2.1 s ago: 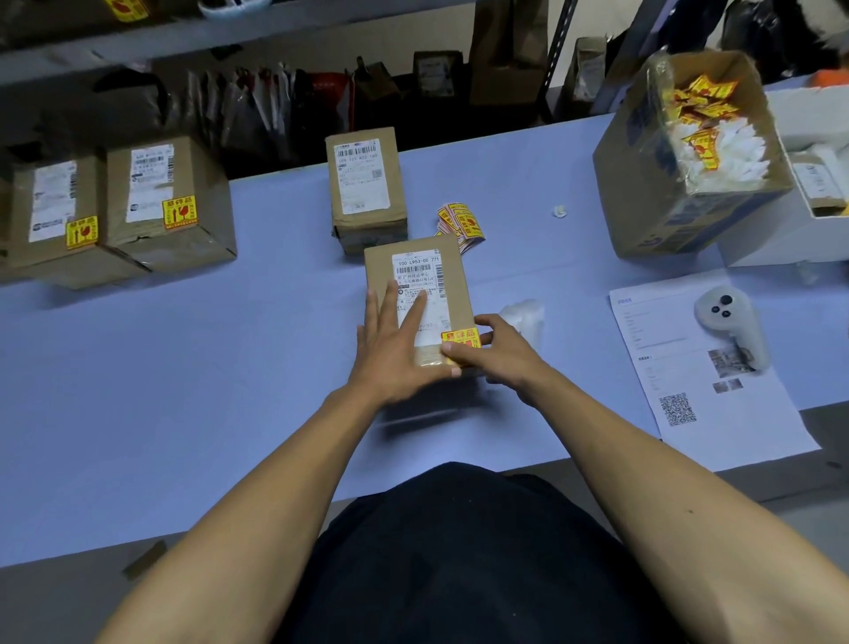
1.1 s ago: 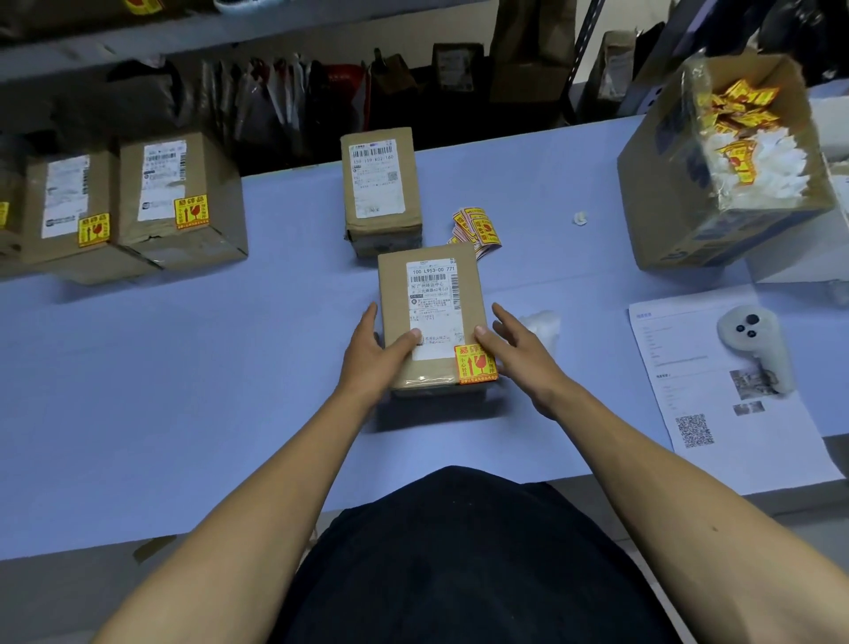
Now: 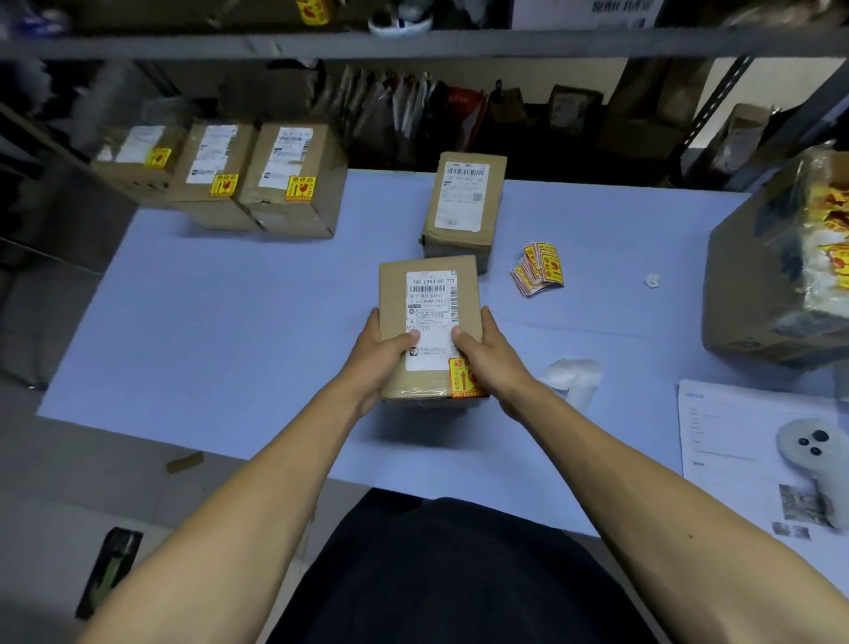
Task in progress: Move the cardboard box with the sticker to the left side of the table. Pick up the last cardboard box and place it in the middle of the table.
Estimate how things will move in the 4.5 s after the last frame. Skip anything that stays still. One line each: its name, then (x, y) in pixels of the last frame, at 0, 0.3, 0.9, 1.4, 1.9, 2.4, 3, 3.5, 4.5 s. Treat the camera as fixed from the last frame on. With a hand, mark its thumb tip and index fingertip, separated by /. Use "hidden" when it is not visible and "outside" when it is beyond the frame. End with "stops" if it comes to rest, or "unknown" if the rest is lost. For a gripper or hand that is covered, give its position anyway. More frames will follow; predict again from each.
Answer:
larger cardboard box with shipping label: (431, 329) (380, 296) (368, 180) (384, 191) (378, 181) stops
smaller cardboard box with shipping label: (464, 208) (464, 208) (464, 208) (464, 208) (464, 208) (464, 208) (464, 208) (466, 203) (458, 337)
left hand: (416, 334)/(406, 308) (359, 296)/(353, 273) (340, 166)/(338, 154) (362, 168)/(353, 169) (358, 163)/(341, 144) (403, 190)/(403, 160) (450, 199)/(448, 166) (461, 193)/(438, 160) (444, 338)/(439, 312)
right hand: (455, 325)/(482, 303) (393, 291)/(409, 274) (361, 162)/(378, 158) (385, 172)/(395, 175) (385, 162)/(398, 157) (457, 200)/(477, 166) (482, 203)/(506, 178) (478, 195)/(487, 197) (475, 342)/(473, 328)

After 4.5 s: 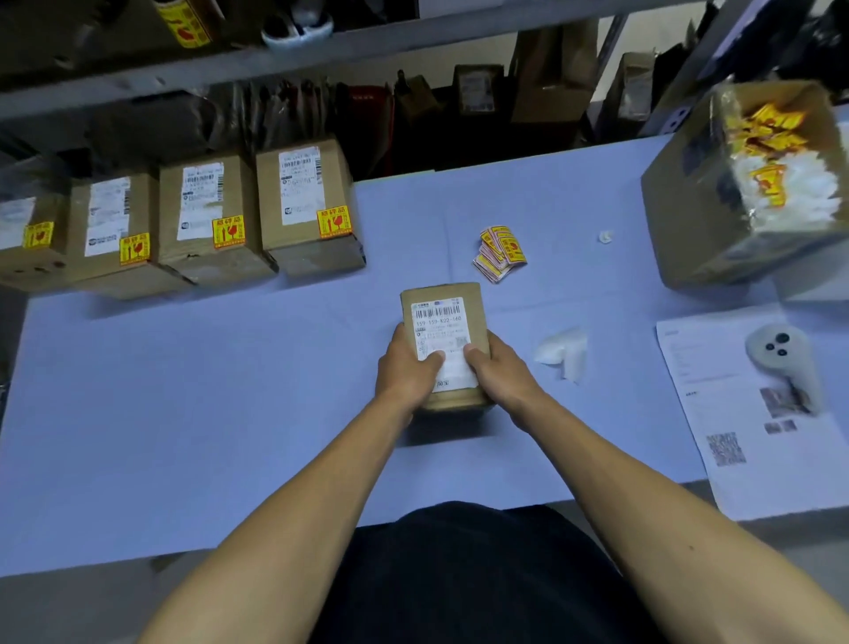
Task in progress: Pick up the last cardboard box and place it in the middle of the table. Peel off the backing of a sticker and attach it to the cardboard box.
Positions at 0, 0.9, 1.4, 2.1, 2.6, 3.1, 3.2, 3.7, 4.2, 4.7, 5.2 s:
yellow and red fragile sticker: (509, 244) (509, 244) (509, 244) (507, 247) (511, 254) (481, 275) (472, 280) (445, 279) (422, 293) (418, 309) (432, 301)
left hand: (437, 351)/(423, 325) (471, 343)/(451, 296) (469, 340)/(449, 296) (470, 340)/(450, 297) (468, 338)/(450, 293) (492, 313)/(479, 288) (487, 301)/(480, 282) (443, 285)/(453, 278) (431, 292)/(434, 287) (421, 313)/(426, 308) (427, 289)/(400, 273)
right hand: (469, 346)/(460, 331) (510, 334)/(521, 316) (518, 277)/(521, 253) (530, 258)/(529, 263) (519, 271)/(515, 277) (484, 279)/(479, 278) (479, 284)/(470, 277) (467, 279)/(460, 271) (441, 293)/(441, 298) stops

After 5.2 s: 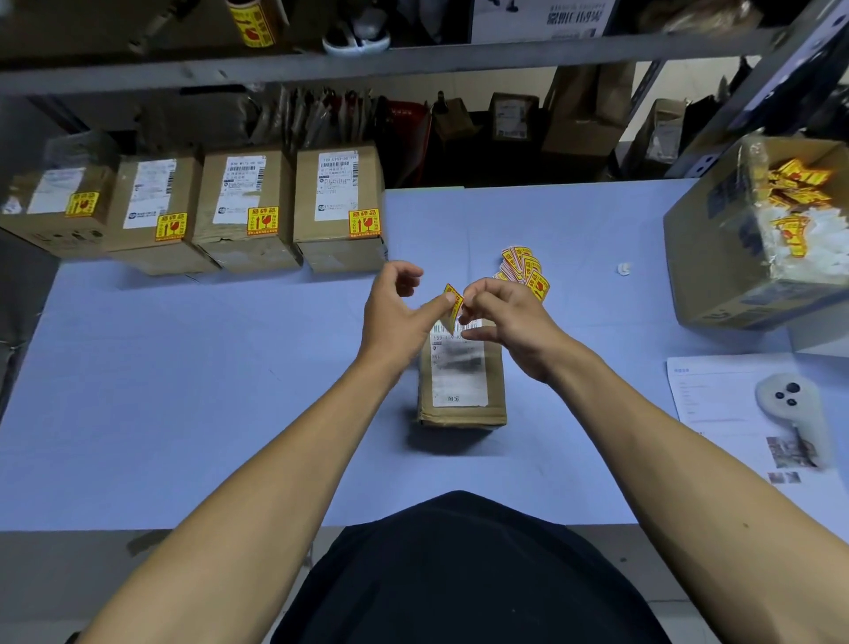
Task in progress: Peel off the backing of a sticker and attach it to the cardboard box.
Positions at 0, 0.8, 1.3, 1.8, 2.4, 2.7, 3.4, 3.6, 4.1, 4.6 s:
yellow and red fragile sticker: (452, 307) (461, 319) (460, 320) (470, 315) (477, 329) (502, 329) (505, 310) (490, 336) (476, 353) (482, 316)
white sticker backing paper: hidden hidden hidden (487, 324) (580, 374) hidden hidden hidden (593, 379) (593, 379)
left hand: (450, 294)/(426, 276) (456, 305)/(464, 304) (450, 298)/(457, 307) (444, 309)/(459, 315) (446, 322)/(461, 327) (474, 326)/(486, 330) (445, 330)/(455, 334) (464, 312)/(467, 324) (469, 344)/(471, 345) (467, 323)/(470, 319)
right hand: (469, 300)/(460, 307) (467, 299)/(461, 311) (461, 299)/(460, 312) (498, 315)/(495, 329) (581, 389)/(584, 393) (538, 351)/(527, 319) (507, 321)/(503, 323) (493, 346)/(494, 345) (484, 359)/(482, 359) (482, 321)/(481, 325)

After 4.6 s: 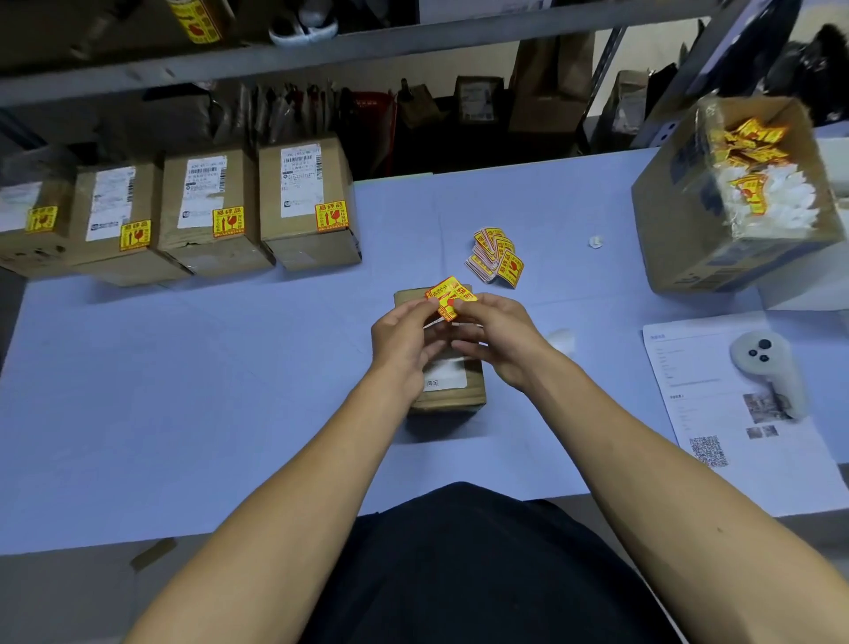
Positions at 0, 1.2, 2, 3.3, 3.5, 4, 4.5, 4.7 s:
yellow and red fragile sticker: (451, 297) (468, 365) (465, 385) stops
left hand: (437, 306)/(440, 302) (453, 358)/(451, 358) (454, 375)/(451, 376) (457, 370)/(448, 379) (455, 359)/(448, 381) (447, 349)/(446, 375) (441, 364)/(423, 361) (451, 376)/(428, 345)
right hand: (452, 303)/(451, 306) (472, 361)/(484, 358) (471, 385)/(498, 380) (469, 385)/(498, 385) (469, 384)/(494, 387) (470, 382)/(487, 383) (461, 374)/(485, 380) (454, 370)/(483, 376)

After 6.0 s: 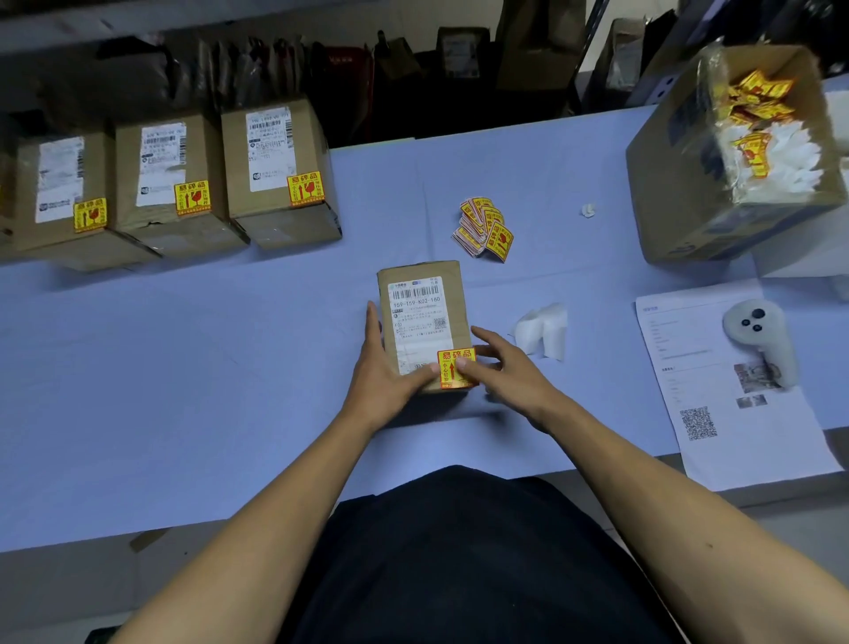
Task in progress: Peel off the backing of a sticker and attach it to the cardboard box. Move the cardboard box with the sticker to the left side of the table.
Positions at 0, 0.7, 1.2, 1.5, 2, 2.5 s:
smaller cardboard box with shipping label: (426, 325) (424, 323) (395, 179) (386, 162) (381, 156) (353, 154)
yellow and red fragile sticker: (458, 368) (455, 364) (423, 223) (414, 194) (408, 193) (385, 172)
left hand: (441, 367)/(379, 296) (419, 332)/(404, 304) (388, 188)/(375, 168) (383, 161)/(374, 156) (374, 156)/(369, 153) (335, 139)/(320, 89)
right hand: (453, 356)/(468, 325) (441, 333)/(444, 300) (412, 192)/(410, 167) (403, 164)/(399, 150) (396, 160)/(403, 148) (370, 164)/(390, 102)

